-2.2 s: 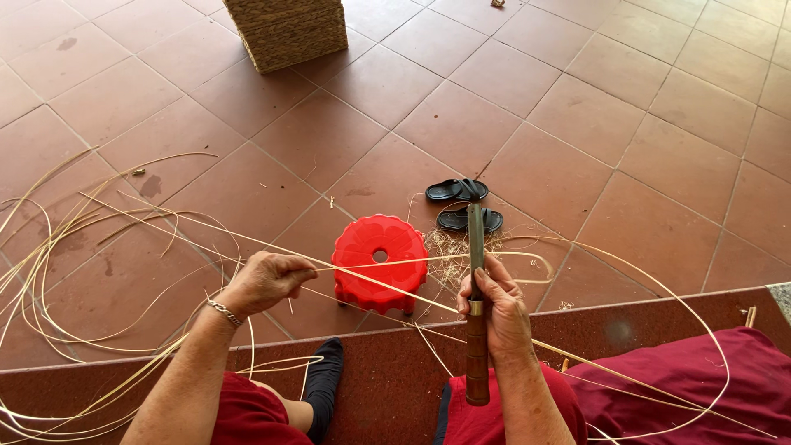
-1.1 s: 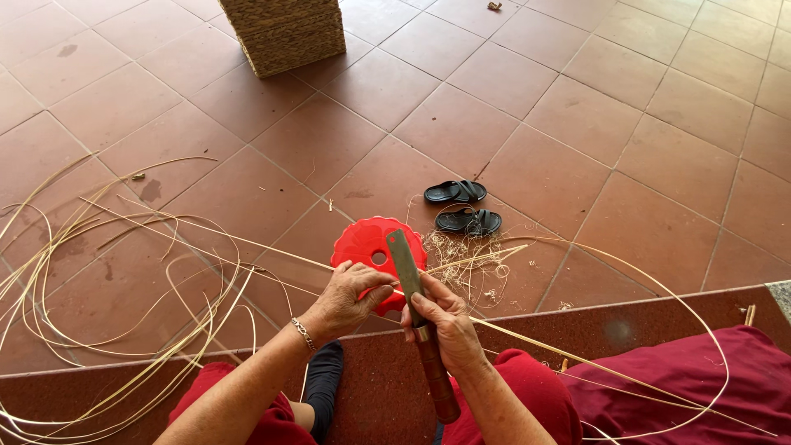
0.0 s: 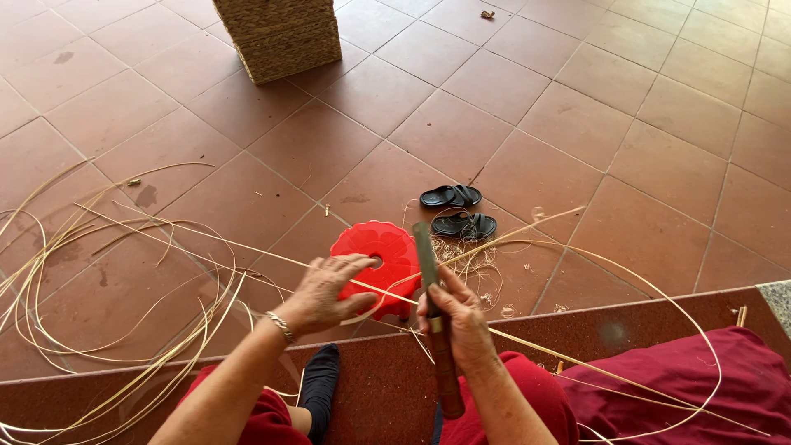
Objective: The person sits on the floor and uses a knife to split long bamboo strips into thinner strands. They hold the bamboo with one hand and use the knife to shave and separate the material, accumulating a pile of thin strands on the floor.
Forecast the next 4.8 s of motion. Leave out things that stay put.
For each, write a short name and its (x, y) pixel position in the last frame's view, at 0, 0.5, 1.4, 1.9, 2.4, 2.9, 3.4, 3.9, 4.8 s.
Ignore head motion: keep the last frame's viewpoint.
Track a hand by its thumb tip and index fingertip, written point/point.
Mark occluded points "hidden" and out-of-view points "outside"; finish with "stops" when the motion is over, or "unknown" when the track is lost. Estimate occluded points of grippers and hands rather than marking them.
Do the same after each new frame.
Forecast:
wooden-handled knife: (436, 321) (436, 328) (526, 295) (503, 292) (481, 287) (414, 312) (335, 328) (370, 317) (475, 280)
long thin bamboo strip: (383, 298) (369, 294) (321, 250) (226, 203) (67, 176) (29, 125) (73, 23) outside hidden
left hand: (372, 301)/(372, 262) (374, 300)/(378, 297) (323, 252)/(324, 248) (236, 213)/(245, 210) outside/(21, 175) outside outside outside (178, 416)/(173, 401)
right hand: (435, 288)/(428, 260) (433, 295)/(423, 266) (542, 261)/(534, 242) (508, 259)/(500, 244) (479, 255)/(474, 241) (393, 299)/(392, 273) (302, 308)/(316, 282) (342, 295)/(343, 286) (474, 252)/(466, 245)

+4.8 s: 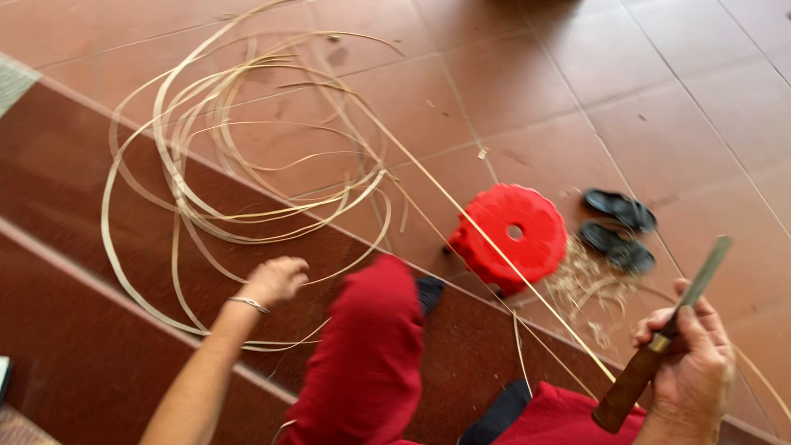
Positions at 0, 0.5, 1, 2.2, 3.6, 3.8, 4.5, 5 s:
wooden-handled knife: (662, 339) outside outside (616, 442) (590, 385) (602, 394) (610, 402) (638, 409)
long thin bamboo strip: (766, 383) (766, 383) outside outside outside outside outside outside
left hand: (314, 275)/(314, 261) (453, 291)/(445, 287) (519, 400)/(535, 397) (572, 281)/(571, 279) (551, 306)/(550, 301) (549, 300)/(548, 295) (535, 312)/(536, 309) (478, 276)/(483, 268)
right hand: (685, 312)/(677, 299) outside outside (659, 410)/(641, 373) (610, 351)/(602, 315) (626, 358)/(614, 328) (638, 367)/(622, 330) (671, 383)/(662, 350)

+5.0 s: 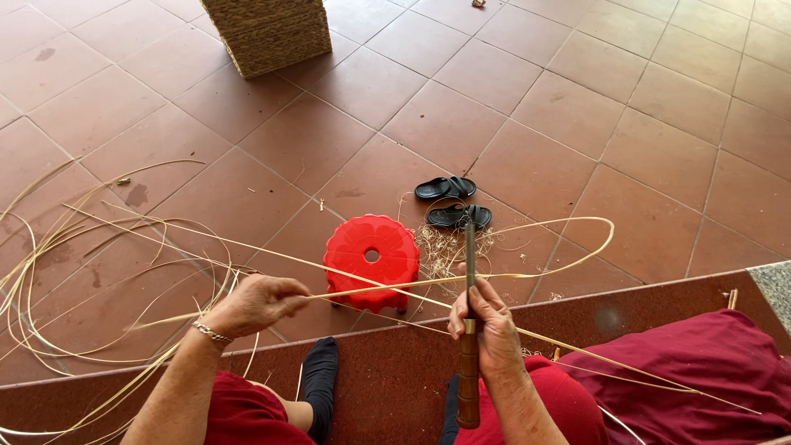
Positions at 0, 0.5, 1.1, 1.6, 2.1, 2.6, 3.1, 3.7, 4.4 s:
wooden-handled knife: (470, 324) (433, 335) (422, 341) (445, 331) (448, 333) (440, 334) (446, 326) (451, 323) (435, 326)
long thin bamboo strip: (609, 235) (580, 242) (548, 259) (527, 260) (518, 262) (502, 258) (493, 263) (481, 268) (465, 266)
left hand: (311, 304)/(317, 296) (366, 298)/(365, 292) (393, 315)/(392, 304) (380, 313)/(375, 314) (363, 309)/(365, 316) (376, 315)/(374, 317) (363, 317)/(361, 321) (340, 316)/(351, 308) (354, 322)/(354, 322)
right hand: (474, 291)/(461, 272) (434, 298)/(424, 275) (419, 307)/(410, 297) (445, 294)/(437, 295) (444, 297)/(440, 286) (432, 300)/(430, 295) (446, 291)/(444, 288) (448, 289)/(449, 285) (431, 293)/(429, 287)

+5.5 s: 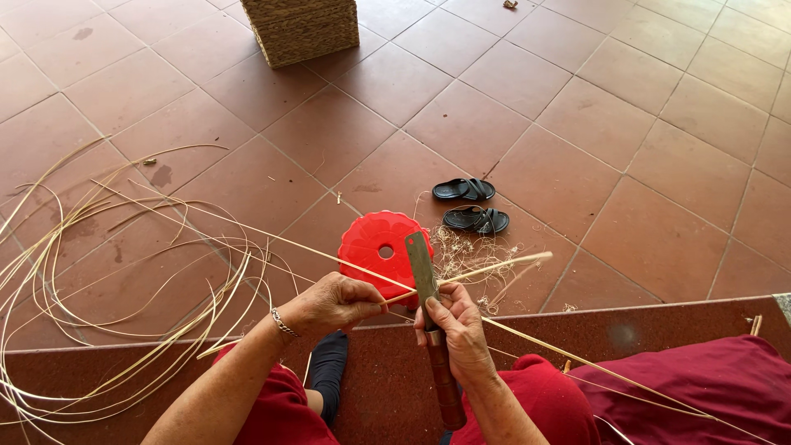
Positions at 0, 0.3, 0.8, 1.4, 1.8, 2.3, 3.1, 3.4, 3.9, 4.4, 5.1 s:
wooden-handled knife: (434, 333) (451, 325) (488, 313) (420, 340) (437, 331) (441, 327) (478, 315) (434, 328) (449, 326) (485, 315) (434, 331)
long thin bamboo strip: (463, 276) (465, 275) (428, 281) (425, 285) (401, 296) (399, 297) (367, 292) (390, 303) (386, 303) (350, 304) (392, 306)
left hand: (379, 310)/(383, 314) (369, 312)/(373, 315) (331, 304)/(335, 310) (397, 304)/(405, 298) (384, 309)/(389, 313) (377, 313)/(383, 315) (326, 307)/(333, 307) (377, 314)/(382, 311) (371, 315)/(374, 315) (334, 312)/(337, 313) (383, 317)/(386, 316)
right hand: (431, 299)/(429, 292) (450, 291)/(449, 283) (494, 281)/(496, 274) (418, 303)/(416, 293) (436, 296)/(436, 287) (438, 293)/(440, 285) (480, 282)/(483, 276) (433, 297)/(435, 292) (448, 293)/(448, 287) (489, 282)/(489, 277) (434, 298)/(435, 293)

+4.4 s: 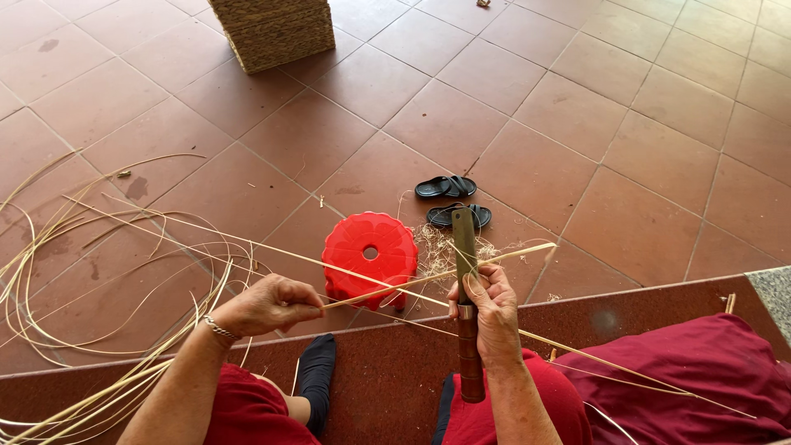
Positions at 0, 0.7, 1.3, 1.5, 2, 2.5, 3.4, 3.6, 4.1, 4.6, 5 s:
wooden-handled knife: (467, 308) (418, 327) (481, 311) (495, 308) (573, 312) (534, 316) (454, 326) (480, 309) (478, 316) (434, 339) (455, 330)
long thin bamboo strip: (334, 305) (376, 304) (334, 306) (330, 305) (289, 292) (348, 262) (396, 284) (392, 287) (386, 290) (393, 300) (386, 306)
left hand: (318, 314)/(321, 315) (367, 316)/(370, 315) (324, 314)/(325, 317) (316, 312)/(317, 315) (287, 300)/(290, 304) (339, 271)/(344, 270) (395, 294)/(401, 278) (380, 286)/(388, 283) (376, 298)/(385, 302) (385, 304)/(390, 316) (377, 313)/(382, 323)
right hand: (470, 275)/(469, 270) (417, 294)/(417, 289) (485, 278)/(487, 272) (504, 275)/(504, 269) (588, 281)/(584, 276) (550, 263)/(535, 259) (450, 287)/(434, 267) (478, 276)/(467, 254) (480, 279)/(465, 254) (425, 306)/(418, 290) (449, 295)/(444, 286)

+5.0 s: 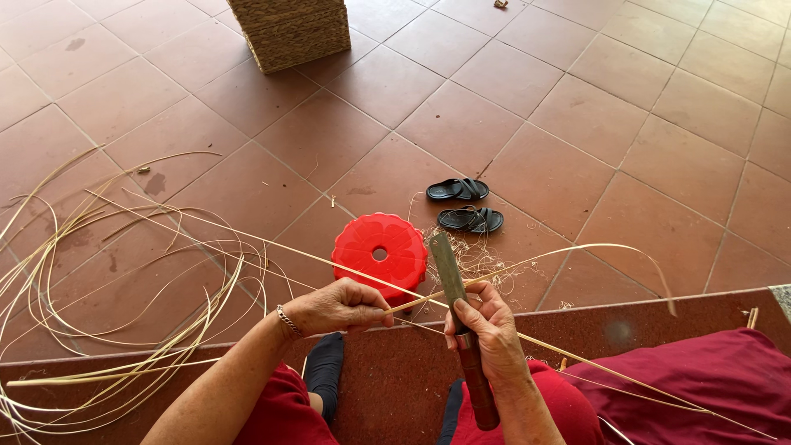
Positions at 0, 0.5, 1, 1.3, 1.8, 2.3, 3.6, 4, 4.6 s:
wooden-handled knife: (465, 336) (483, 328) (454, 332) (459, 335) (480, 331) (530, 322) (572, 308) (561, 322) (396, 347)
long thin bamboo strip: (395, 309) (382, 314) (386, 312) (406, 308) (374, 311) (327, 307) (470, 75) (421, 214) (393, 278)
left hand: (386, 316)/(391, 326) (369, 322)/(373, 334) (377, 319)/(387, 319) (395, 319)/(399, 323) (359, 319)/(362, 325) (316, 312)/(321, 318) outside (405, 236)/(425, 222) (348, 305)/(350, 299)
right hand: (459, 301)/(455, 291) (482, 294)/(482, 286) (451, 299)/(452, 292) (455, 300)/(455, 293) (483, 293)/(485, 286) (537, 286)/(541, 280) (601, 282)/(602, 277) (581, 290)/(576, 276) (386, 312)/(369, 290)

